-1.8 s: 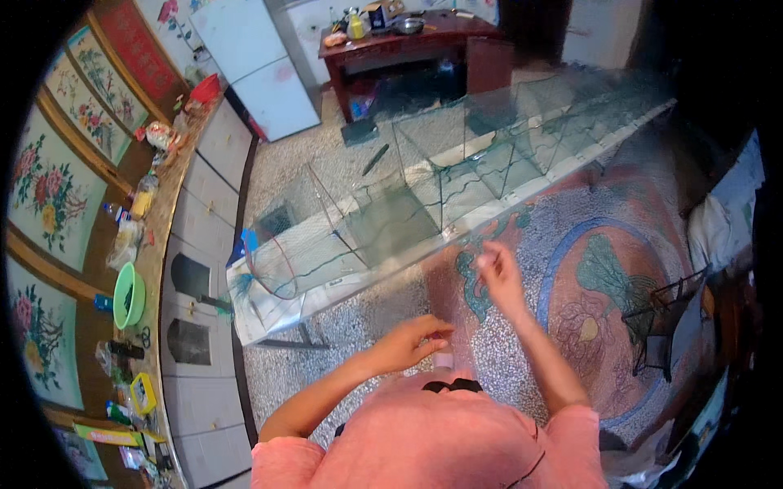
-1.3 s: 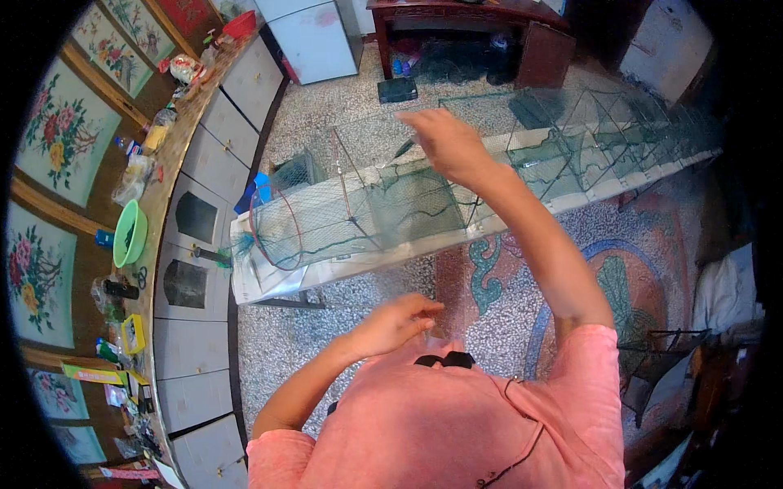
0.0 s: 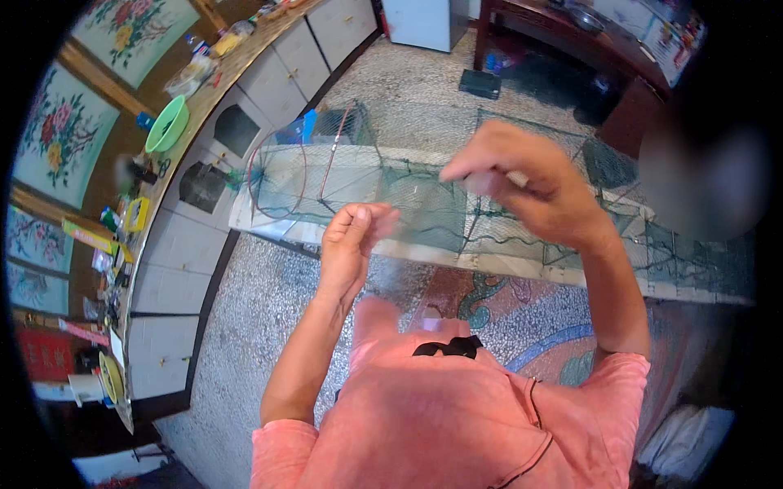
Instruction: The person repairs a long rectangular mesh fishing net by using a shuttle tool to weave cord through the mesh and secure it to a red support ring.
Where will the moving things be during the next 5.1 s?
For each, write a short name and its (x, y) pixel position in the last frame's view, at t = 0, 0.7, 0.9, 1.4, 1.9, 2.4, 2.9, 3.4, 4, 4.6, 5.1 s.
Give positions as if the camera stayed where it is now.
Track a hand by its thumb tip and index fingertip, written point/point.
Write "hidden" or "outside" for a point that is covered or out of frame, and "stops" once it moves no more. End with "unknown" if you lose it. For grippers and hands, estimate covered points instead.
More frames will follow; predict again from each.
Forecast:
long green mesh fishing net: (508, 218) (493, 216) (496, 222) (519, 196) (492, 206) (494, 193) (499, 202) (494, 202) (480, 225) (485, 208) (479, 207)
dark netting shuttle with cord: (511, 178) (402, 208) (395, 223) (447, 201) (519, 173) (483, 229) (428, 239) (433, 244) (370, 198) (377, 164) (406, 44)
left hand: (367, 209)/(379, 213) (370, 225)/(379, 231) (369, 231)/(374, 235) (403, 236)/(398, 222) (362, 212)/(369, 225) (364, 170)/(369, 183) (381, 160)/(383, 175) (355, 160)/(360, 174) (330, 211)/(338, 221) (347, 227)/(349, 225) (319, 206)/(328, 209)
right hand: (478, 180)/(459, 170) (418, 202)/(411, 196) (401, 227)/(394, 217) (343, 240)/(344, 238) (520, 161)/(524, 165) (489, 234)/(477, 215) (427, 243)/(428, 232) (422, 245)/(415, 229) (381, 194)/(369, 192) (329, 261)/(323, 253) outside

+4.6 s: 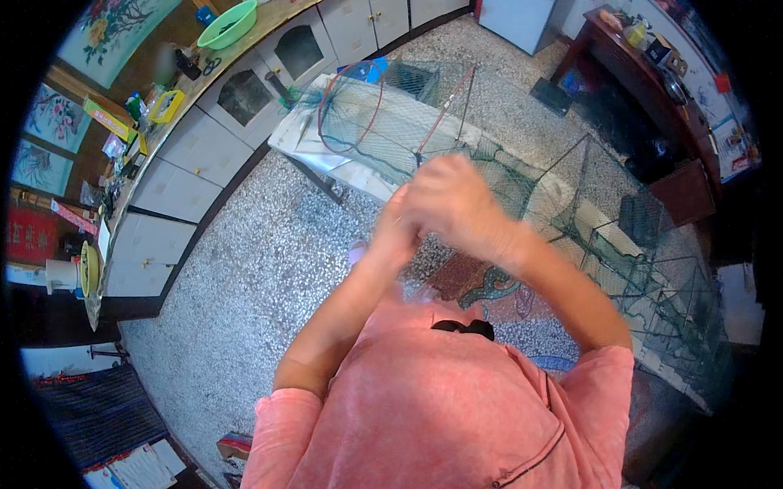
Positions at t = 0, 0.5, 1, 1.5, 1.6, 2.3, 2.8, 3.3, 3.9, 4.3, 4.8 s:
long green mesh fishing net: (543, 220) (544, 220) (513, 216) (538, 205) (536, 202) (541, 220) (551, 216) (562, 215) (567, 197) (555, 205) (562, 216)
dark netting shuttle with cord: (547, 148) (706, 123) (444, 128) (400, 163) (419, 161) (641, 160) (562, 338) (515, 284) (556, 294) (527, 316) (518, 280)
left hand: (425, 190)/(427, 188) (419, 158)/(426, 165) (387, 153)/(392, 158) (405, 161)/(407, 162) (401, 161)/(406, 158) (381, 146)/(386, 155) (426, 183)/(426, 181) (432, 159)/(438, 156) (478, 50)/(475, 55) (452, 120)/(452, 116) (386, 190)/(394, 189)

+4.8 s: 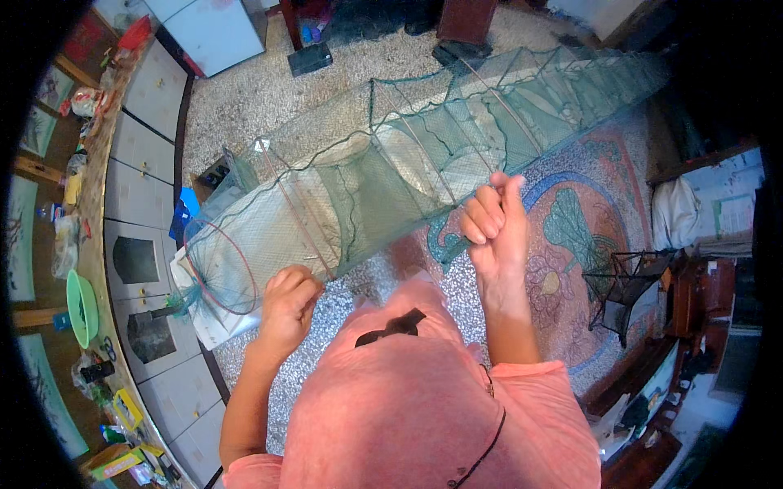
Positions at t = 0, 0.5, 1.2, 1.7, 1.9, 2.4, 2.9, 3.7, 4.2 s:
long green mesh fishing net: (431, 156) (392, 184) (392, 187) (392, 178) (389, 175) (387, 178) (375, 182) (364, 167) (365, 175)
dark netting shuttle with cord: (462, 243) (397, 285) (361, 274) (324, 270) (344, 271) (480, 274) (406, 251) (355, 235) (351, 238)
left hand: (316, 298)/(319, 291) (322, 304)/(328, 299) (322, 289)/(324, 288) (327, 295)/(326, 292) (325, 295)/(323, 286) (347, 278)/(342, 262) (315, 270)/(322, 274) (293, 257)/(303, 263) (305, 262)/(312, 267)
right hand: (528, 179)/(487, 175) (389, 284)/(383, 277) (353, 273)/(354, 265) (326, 275)/(329, 270) (307, 284)/(306, 277) (514, 257)/(515, 235) (492, 148)/(489, 153) (363, 235)/(349, 233) (355, 240)/(347, 236)

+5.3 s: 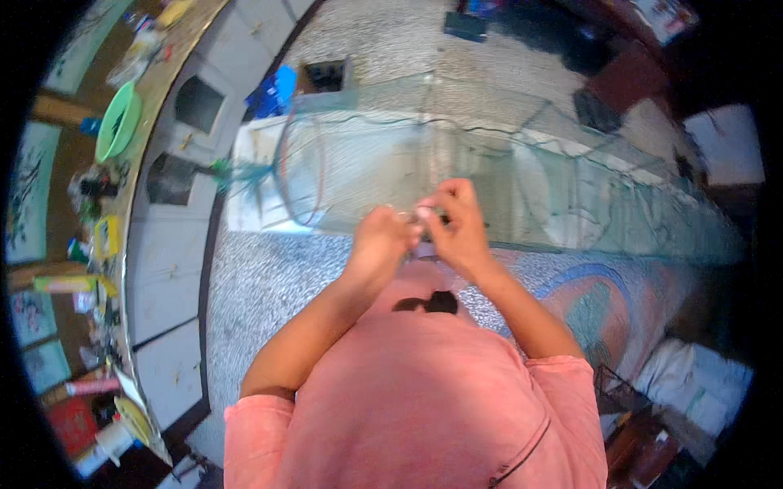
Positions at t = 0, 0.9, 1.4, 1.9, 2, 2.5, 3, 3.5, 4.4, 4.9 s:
long green mesh fishing net: (524, 180) (548, 182) (537, 178) (528, 179) stops
dark netting shuttle with cord: (438, 218) (726, 187) (470, 183) (424, 186) (417, 188) (427, 186) (498, 164) (627, 135) (426, 151) (425, 155)
left hand: (397, 214)/(402, 216) (434, 235)/(434, 215) (394, 153)/(405, 165) (388, 167)/(398, 179) (381, 166)/(391, 177) (381, 183)/(388, 183) (398, 192)/(400, 180) (412, 179)/(413, 177) (380, 128)/(386, 136) (381, 149)/(389, 151)
right hand: (422, 217)/(425, 207) (701, 152)/(694, 132) (478, 184)/(469, 177) (422, 193)/(423, 180) (415, 195)/(416, 181) (415, 188)/(417, 180) (358, 195)/(368, 191) (646, 99)/(645, 76) (412, 155)/(418, 148) (415, 155)/(418, 150)

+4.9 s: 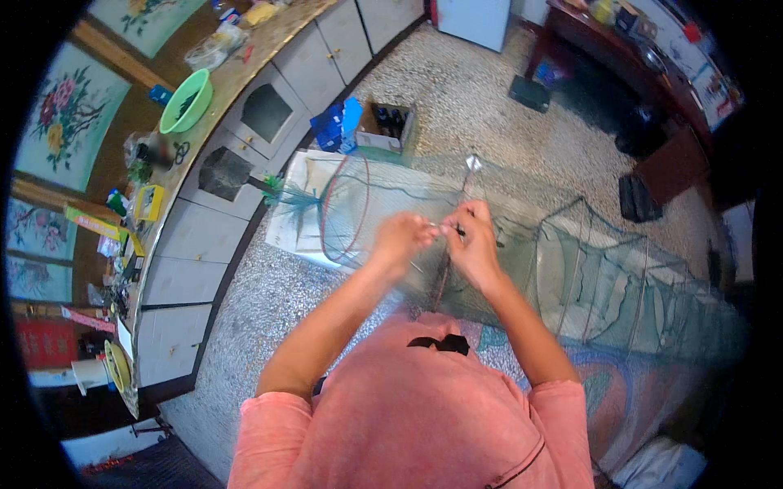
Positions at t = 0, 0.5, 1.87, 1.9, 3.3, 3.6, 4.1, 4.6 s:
long green mesh fishing net: (551, 269) (552, 270) (562, 258) (561, 260) (551, 264) (548, 257) (553, 265) (557, 256)
dark netting shuttle with cord: (458, 230) (440, 236) (488, 204) (487, 204) (451, 205) (490, 201) (561, 195) (527, 185)
left hand: (420, 213)/(427, 217) (423, 230)/(430, 231) (449, 180)/(452, 189) (450, 182)/(452, 191) (439, 197)/(444, 198) (441, 195)/(443, 187) (459, 197)/(457, 199) (461, 162)/(461, 169)
right hand: (448, 228)/(452, 224) (445, 237)/(445, 232) (490, 199)/(488, 198) (488, 200)/(487, 199) (456, 200)/(457, 196) (400, 178)/(403, 173) (557, 177)/(559, 183) (579, 135)/(577, 131)

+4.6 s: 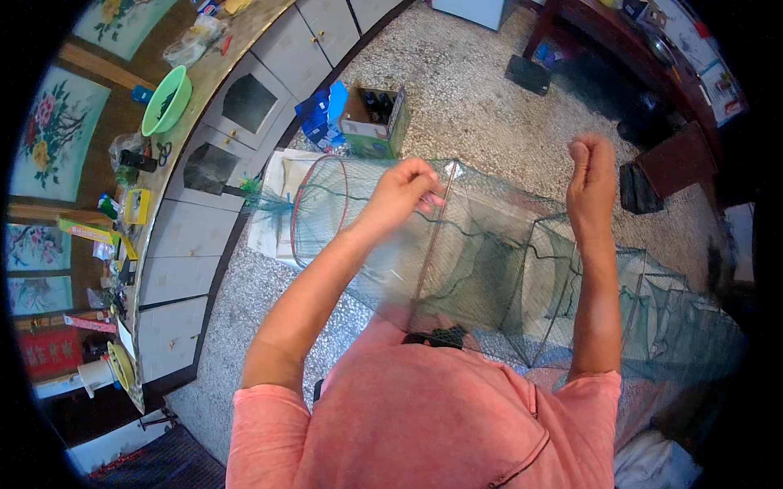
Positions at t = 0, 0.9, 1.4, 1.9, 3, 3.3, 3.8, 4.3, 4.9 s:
long green mesh fishing net: (538, 284) (542, 276) (544, 272) (549, 272) (536, 261) (537, 259) (529, 262) (540, 261) (542, 272)
dark netting shuttle with cord: (509, 203) (445, 184) (448, 185) hidden (489, 152) (487, 154) (450, 161) (582, 43) (636, 185)
left hand: (434, 174)/(434, 182) (406, 157)/(407, 162) (403, 170)/(405, 173) (409, 173)/(413, 170) (438, 152)/(443, 164) (435, 154)/(440, 164) (417, 152)/(422, 159) (450, 155)/(452, 143) (456, 144)/(451, 150)
right hand: (575, 146)/(573, 141) (435, 183)/(438, 175) (435, 181)/(436, 177) (391, 173)/(400, 169) (476, 160)/(476, 155) (474, 164)/(474, 161) (436, 170)/(439, 163) outside/(606, 5) (626, 158)/(629, 165)

